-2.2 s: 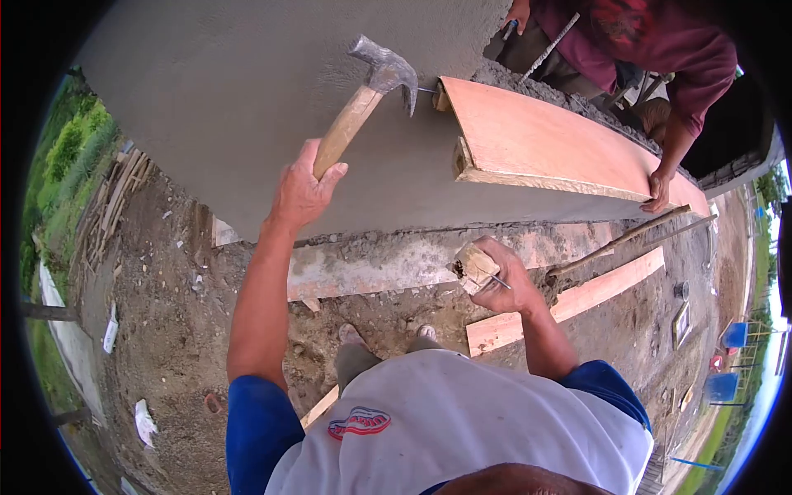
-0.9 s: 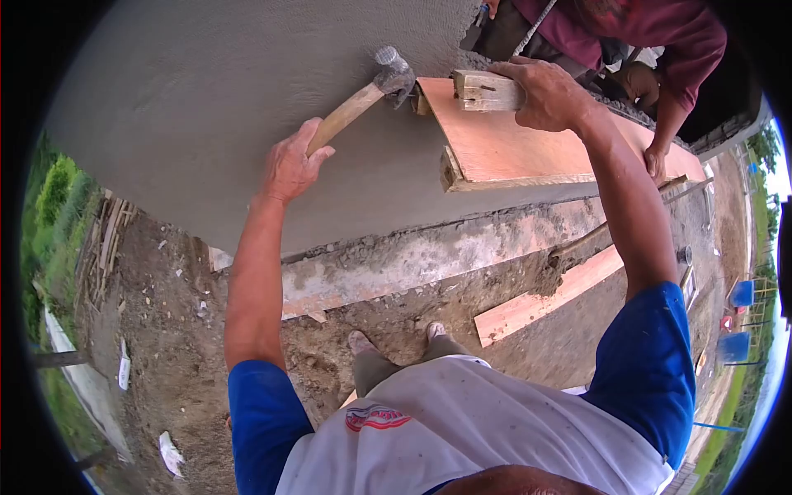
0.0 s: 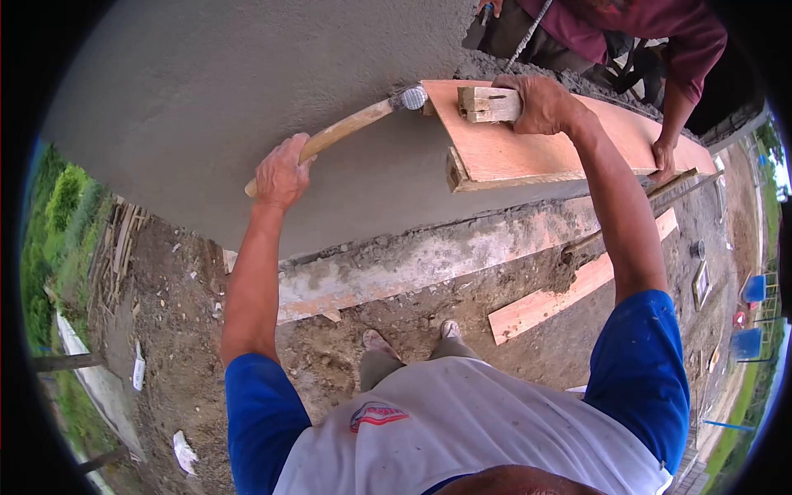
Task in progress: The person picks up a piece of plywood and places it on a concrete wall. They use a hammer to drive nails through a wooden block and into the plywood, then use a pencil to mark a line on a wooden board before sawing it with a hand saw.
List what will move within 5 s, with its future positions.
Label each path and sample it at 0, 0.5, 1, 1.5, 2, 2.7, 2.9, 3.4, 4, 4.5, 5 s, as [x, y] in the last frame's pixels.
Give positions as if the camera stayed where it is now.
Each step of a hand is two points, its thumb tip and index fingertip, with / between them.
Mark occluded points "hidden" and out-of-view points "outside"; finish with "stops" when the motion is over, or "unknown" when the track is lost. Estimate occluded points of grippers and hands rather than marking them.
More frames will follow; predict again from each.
claw hammer with wooden handle: [337, 131] [325, 122] [330, 142] [329, 149] [344, 172] [362, 188] [370, 190] [380, 201] [386, 224] [404, 217] [400, 211]
short cracked wooden block with nails: [495, 105] [494, 105] [545, 139] [480, 218] [461, 194] [468, 218] [435, 219] [432, 213] [451, 225] [467, 221] [459, 222]
left hand: [309, 156]/[305, 139] [273, 123]/[287, 113] [281, 151]/[288, 146] [283, 173]/[283, 161] [290, 214]/[292, 205] [326, 255]/[311, 265] [335, 263]/[323, 273] [365, 278]/[353, 279] [394, 292]/[385, 279] [405, 292]/[392, 276] [392, 296]/[385, 274]
right hand: [512, 119]/[494, 94] [513, 120]/[495, 96] [540, 190]/[552, 122] [471, 208]/[482, 191] [448, 175]/[444, 148] [471, 195]/[469, 182] [429, 215]/[425, 191] [419, 223]/[411, 191] [433, 220]/[429, 185] [447, 221]/[443, 183] [444, 222]/[442, 195]

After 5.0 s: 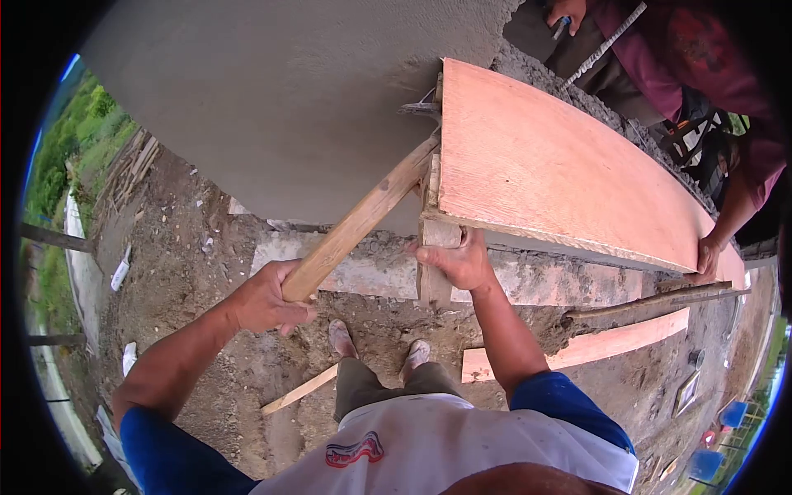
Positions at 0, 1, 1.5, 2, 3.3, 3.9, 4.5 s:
claw hammer with wooden handle: [364, 218] [410, 260] [423, 274] [329, 322] [283, 349] [218, 331] [312, 381]
short cracked wooden block with nails: [437, 254] hidden hidden [407, 303] [388, 293] [325, 333] [641, 369]
left hand: [314, 315]/[322, 285] [423, 334]/[417, 317] [432, 335]/[425, 324] [346, 355]/[342, 342] [304, 374]/[291, 361] [251, 358]/[231, 333] [324, 405]/[317, 400]
right hand: [416, 248]/[430, 215] [563, 216]/[581, 199] [576, 209]/[594, 190] [401, 268]/[393, 271] [371, 311]/[396, 264] [333, 433]/[387, 281] [646, 371]/[668, 332]

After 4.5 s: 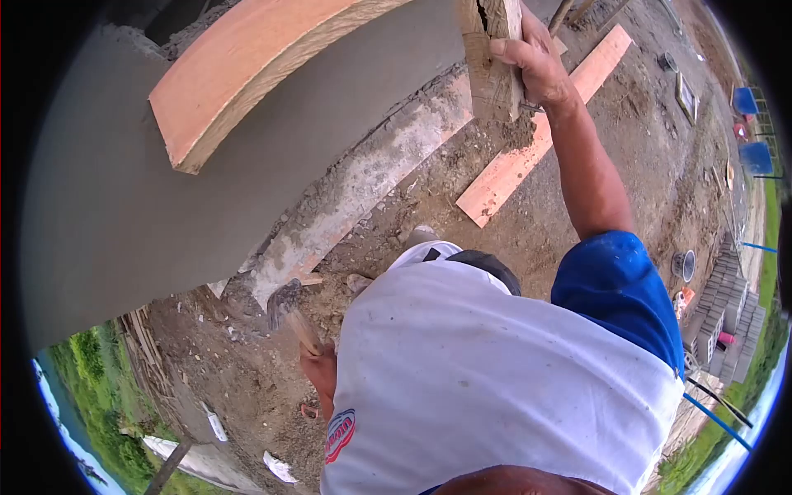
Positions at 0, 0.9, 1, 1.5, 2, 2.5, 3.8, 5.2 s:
claw hammer with wooden handle: [303, 332] [426, 296] [444, 314] [452, 418] [497, 414] [478, 444] [568, 417] [662, 280]
short cracked wooden block with nails: [494, 56] [526, 207] [539, 218] [562, 247] [606, 256] [526, 249] hidden [572, 268]
left hand: [329, 341]/[321, 342] [440, 320]/[428, 314] [456, 331]/[446, 326] [466, 420]/[457, 423] [509, 417]/[500, 420] [489, 443]/[483, 438] [566, 418]/[563, 416] [661, 289]/[658, 279]
right hand: [489, 50]/[483, 5] [574, 217]/[554, 218] [583, 243]/[567, 237] [576, 290]/[571, 276] [611, 293]/[604, 291] [520, 354]/[518, 341] [402, 419]/[400, 404] [668, 288]/[660, 281]

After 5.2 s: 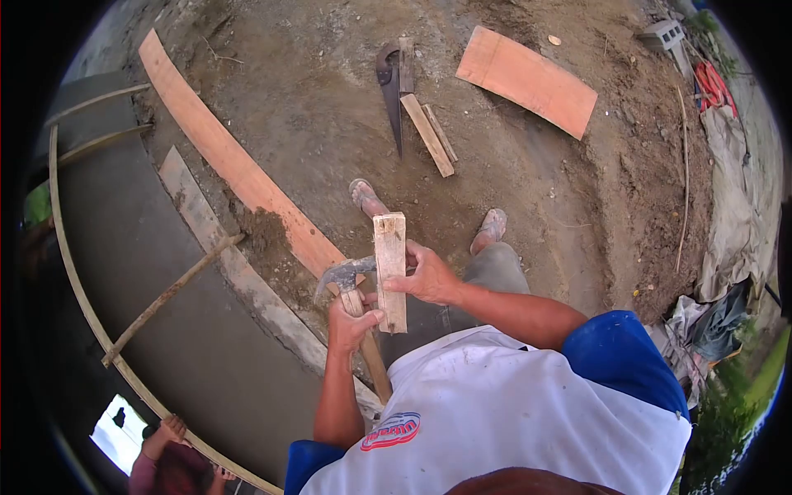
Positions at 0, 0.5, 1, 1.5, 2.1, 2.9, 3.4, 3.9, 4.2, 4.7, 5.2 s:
claw hammer with wooden handle: [358, 316] [299, 250] [303, 234] [252, 189] [351, 299] [371, 470] [269, 489] [253, 480] stops
short cracked wooden block with nails: [391, 272] [333, 250] [347, 243] [320, 150] [335, 104] stops
longer wooden batten: [427, 135] [424, 130] [426, 136] [362, 116] [503, 110] [381, 254] [303, 364] [262, 458] [292, 491] [302, 487] [300, 488]
left hand: [381, 313]/[366, 297] [308, 213]/[304, 209] [307, 194]/[304, 190] [222, 144]/[222, 138] [326, 262]/[323, 262] outside outside outside outside outside outside
right hand: [385, 286]/[386, 250] [413, 141]/[430, 130] [411, 127]/[425, 116] [314, 116]/[336, 82] [468, 114]/[469, 85] [383, 295]/[379, 282] [307, 398]/[294, 385] [275, 487]/[264, 476] outside [283, 490]/outside [282, 488]/outside

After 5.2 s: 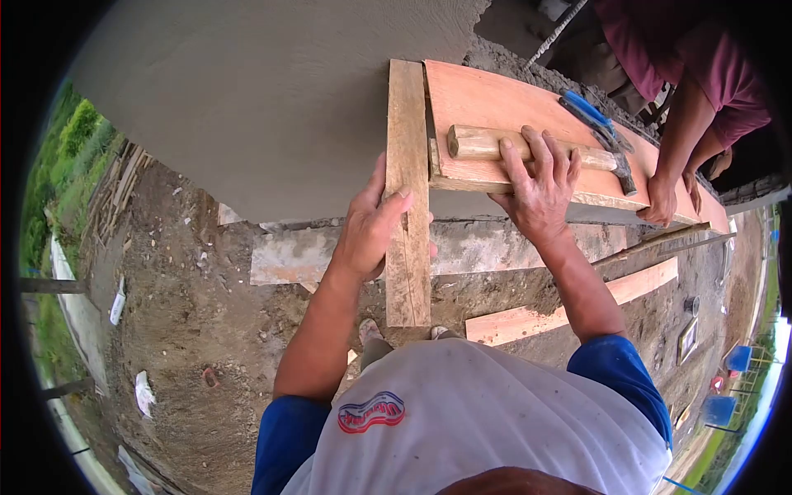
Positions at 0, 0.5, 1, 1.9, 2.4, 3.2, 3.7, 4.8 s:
longer wooden batten: [407, 193] [412, 193] [422, 204] [407, 199] [395, 214] [404, 207] [486, 235] hidden
left hand: [406, 186]/[403, 153] [420, 183]/[413, 147] [433, 180]/[430, 175] [418, 180]/[418, 172] [404, 207]/[403, 169] [408, 178]/[420, 183] [524, 220]/[500, 207] [635, 394]/[626, 379]
right hand: [495, 196]/[498, 143] [494, 191]/[498, 143] [510, 185]/[514, 157] [505, 191]/[512, 148] [501, 196]/[508, 143] [526, 250]/[587, 187] unknown

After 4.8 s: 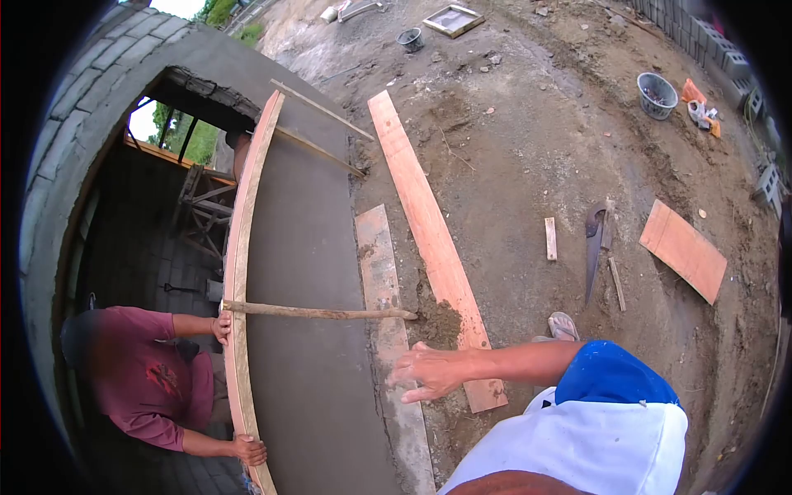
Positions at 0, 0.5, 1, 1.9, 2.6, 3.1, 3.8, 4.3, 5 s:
longer wooden batten: hidden [430, 329] [404, 82] [342, 30] [287, 77] stops
left hand: [372, 455]/[372, 448] [427, 357]/[428, 356] [400, 82]/[401, 85] [359, 55]/[361, 65] [267, 108]/[276, 118] stops
right hand: [408, 403]/[396, 385] [492, 216]/[490, 212] [435, 70]/[439, 83] [335, 27]/[335, 33] [276, 78]/[279, 83] [277, 87]/[280, 91] stops

